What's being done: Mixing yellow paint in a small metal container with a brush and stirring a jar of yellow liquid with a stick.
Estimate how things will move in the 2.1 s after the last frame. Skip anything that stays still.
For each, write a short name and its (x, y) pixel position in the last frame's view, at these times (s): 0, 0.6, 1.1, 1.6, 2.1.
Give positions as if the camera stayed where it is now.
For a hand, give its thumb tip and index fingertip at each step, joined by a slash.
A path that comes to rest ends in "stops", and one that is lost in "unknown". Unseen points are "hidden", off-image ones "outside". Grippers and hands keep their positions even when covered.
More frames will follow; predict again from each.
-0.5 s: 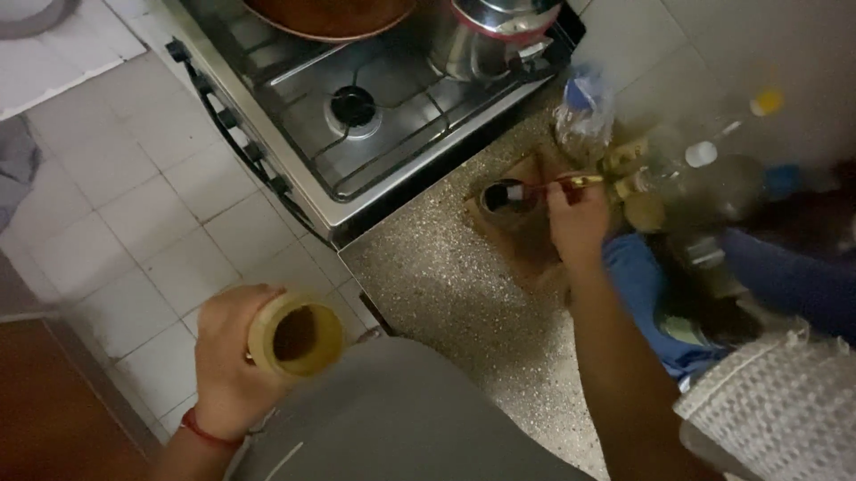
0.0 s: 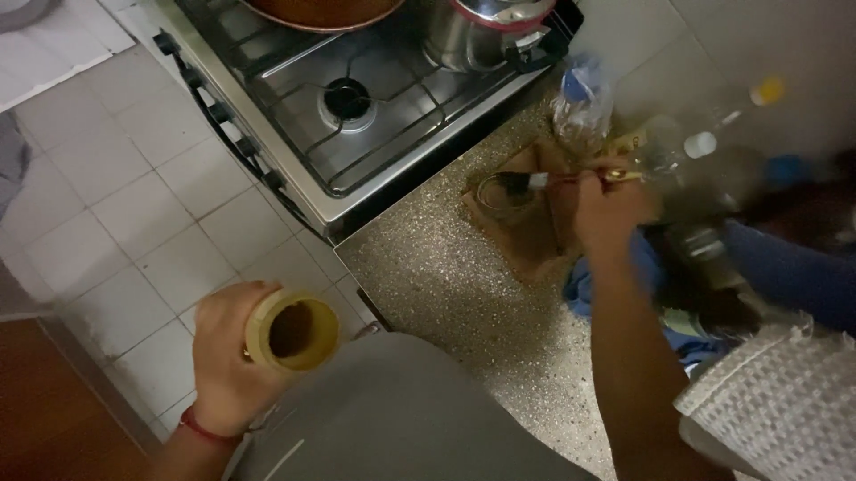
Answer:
paintbrush with red and gold handle: (567, 178) (526, 183) (564, 180) (529, 200) (578, 161)
open yellow jar: (292, 333) (293, 323) (290, 333) (289, 338) (269, 336)
left hand: (327, 336)/(296, 306) (323, 332)/(291, 288) (325, 344)/(285, 291) (325, 341)/(290, 307) (305, 348)/(263, 295)
right hand: (587, 171)/(585, 167) (526, 185)/(532, 187) (570, 186)/(563, 173) (530, 211)/(519, 203) (599, 155)/(604, 154)

